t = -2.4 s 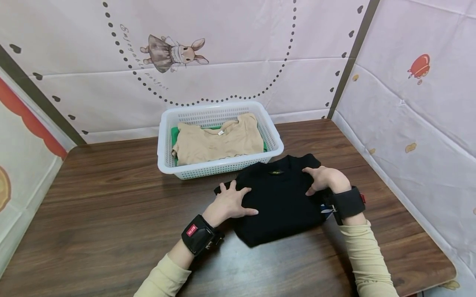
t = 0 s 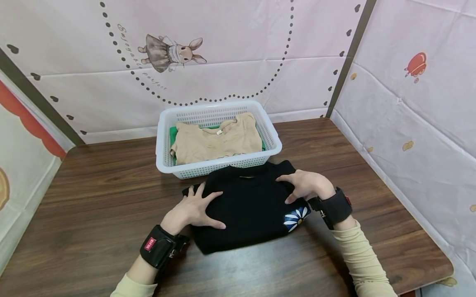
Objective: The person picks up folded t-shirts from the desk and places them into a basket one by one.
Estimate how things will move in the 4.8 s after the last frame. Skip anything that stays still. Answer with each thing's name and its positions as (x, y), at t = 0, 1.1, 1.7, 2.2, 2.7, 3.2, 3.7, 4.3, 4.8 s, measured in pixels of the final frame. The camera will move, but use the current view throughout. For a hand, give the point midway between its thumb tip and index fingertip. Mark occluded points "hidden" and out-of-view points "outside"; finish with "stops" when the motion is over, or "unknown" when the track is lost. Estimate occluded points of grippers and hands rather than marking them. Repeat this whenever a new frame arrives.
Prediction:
black folded t-shirt with flower print: (248, 206) (233, 210) (232, 211) (234, 212) (234, 215) (235, 209) (233, 193) (229, 174) (222, 148)
left hand: (214, 205) (197, 209) (180, 204) (195, 205) (196, 207) (195, 203) (185, 191) (177, 177) (168, 153)
right hand: (271, 190) (255, 192) (266, 185) (262, 187) (263, 188) (261, 184) (267, 172) (268, 158) (262, 134)

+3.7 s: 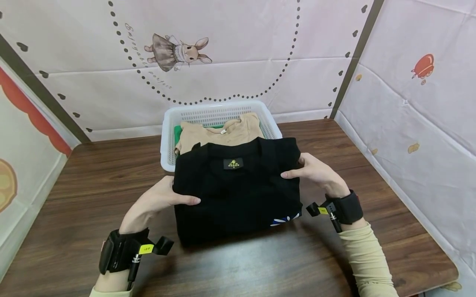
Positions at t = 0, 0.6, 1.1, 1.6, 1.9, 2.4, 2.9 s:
black folded t-shirt with flower print: (237, 193) (233, 174) (227, 148) (222, 118) (220, 107) (219, 122) (221, 130)
left hand: (189, 190) (181, 175) (173, 152) (169, 117) (167, 108) (172, 120) (175, 128)
right hand: (271, 173) (272, 158) (267, 134) (264, 102) (260, 95) (253, 107) (249, 116)

